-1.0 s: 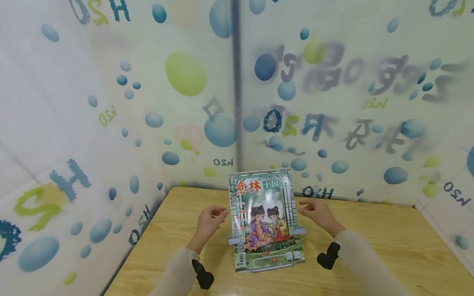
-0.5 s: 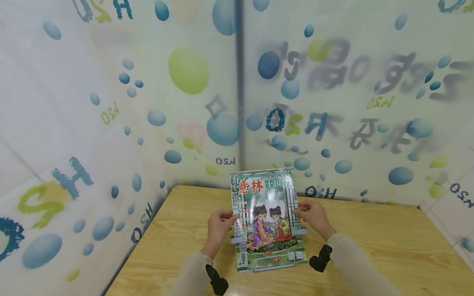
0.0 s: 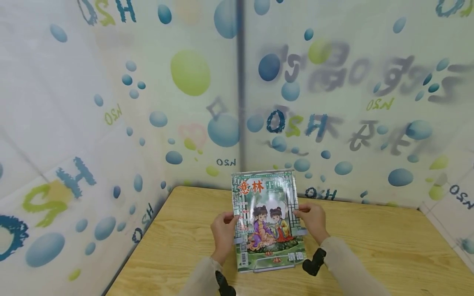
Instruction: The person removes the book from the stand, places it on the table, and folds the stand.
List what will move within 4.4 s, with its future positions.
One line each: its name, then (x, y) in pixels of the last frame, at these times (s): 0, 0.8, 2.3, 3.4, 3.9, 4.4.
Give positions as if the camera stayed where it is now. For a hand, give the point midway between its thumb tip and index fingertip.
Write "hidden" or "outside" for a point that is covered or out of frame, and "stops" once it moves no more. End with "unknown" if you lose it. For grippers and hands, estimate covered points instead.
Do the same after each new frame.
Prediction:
green illustrated magazine: (267, 219) (270, 200) (356, 212) (375, 265) (373, 266) (373, 260)
left hand: (233, 215) (235, 201) (312, 205) (333, 261) (330, 262) (331, 258)
right hand: (292, 209) (298, 194) (389, 204) unknown

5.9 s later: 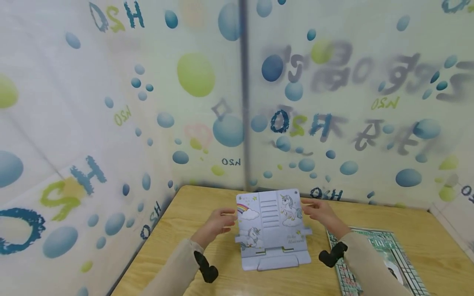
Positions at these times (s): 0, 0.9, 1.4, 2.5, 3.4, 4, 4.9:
left hand: (233, 214) (237, 214) (239, 218) (246, 232) (247, 239) stops
right hand: (298, 205) (296, 207) (294, 204) (289, 201) (290, 203) (301, 235) (296, 252)

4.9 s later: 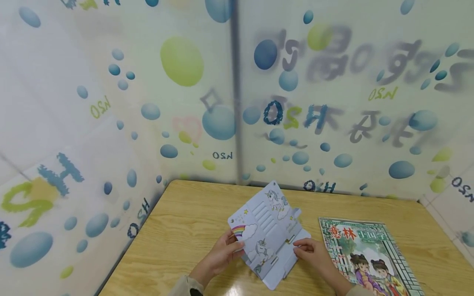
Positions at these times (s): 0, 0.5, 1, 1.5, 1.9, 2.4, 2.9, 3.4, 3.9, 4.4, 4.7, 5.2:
lavender unicorn book stand: (270, 233) (270, 233) (268, 234) (269, 235) (274, 236) (275, 235) (275, 235) (275, 234) (275, 233) (279, 234) (283, 235) (291, 235)
left hand: (240, 236) (241, 238) (248, 245) (255, 248) (266, 255) (267, 255) (245, 232) (245, 211) (250, 210) (267, 204) (277, 203) (291, 203)
right hand: (290, 248) (291, 245) (292, 237) (293, 233) (295, 230) (295, 230) (296, 239) (273, 252) (264, 250) (276, 248) (283, 247) (293, 247)

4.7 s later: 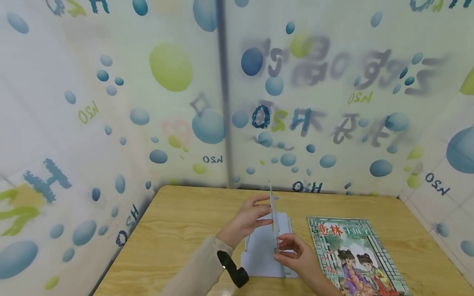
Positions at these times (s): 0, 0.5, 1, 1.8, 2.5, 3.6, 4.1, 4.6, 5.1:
lavender unicorn book stand: (273, 234) (281, 233) stops
left hand: (267, 203) (280, 202) (257, 201) (248, 238) (262, 242) (260, 247) (260, 247) (260, 248) (267, 229)
right hand: (273, 245) (283, 244) (284, 245) (288, 244) (289, 244) (291, 242) (286, 242) (284, 244) (282, 246)

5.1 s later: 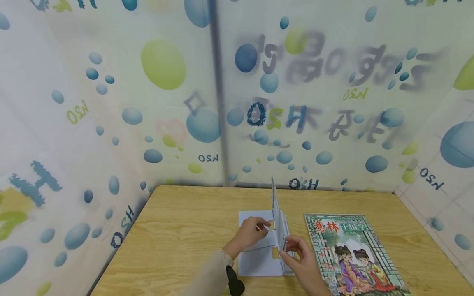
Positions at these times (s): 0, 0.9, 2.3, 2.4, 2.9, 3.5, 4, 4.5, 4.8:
lavender unicorn book stand: (276, 231) (264, 229) (256, 238) stops
left hand: (264, 228) (250, 207) (218, 242) stops
right hand: (279, 245) (259, 248) (231, 267) (233, 263) (273, 246) (288, 251) (288, 252) stops

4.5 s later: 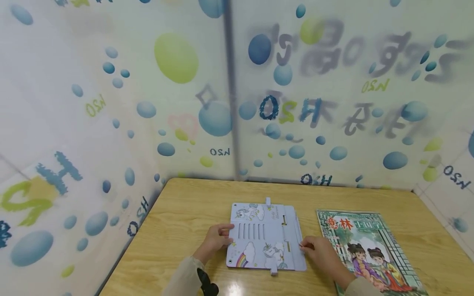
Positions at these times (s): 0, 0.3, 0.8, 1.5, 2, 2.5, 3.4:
left hand: (230, 235) (230, 235) (230, 235) (230, 234) (230, 235) (230, 230) (262, 199)
right hand: (297, 249) (296, 250) (292, 250) (292, 251) (291, 252) (288, 253) (267, 268)

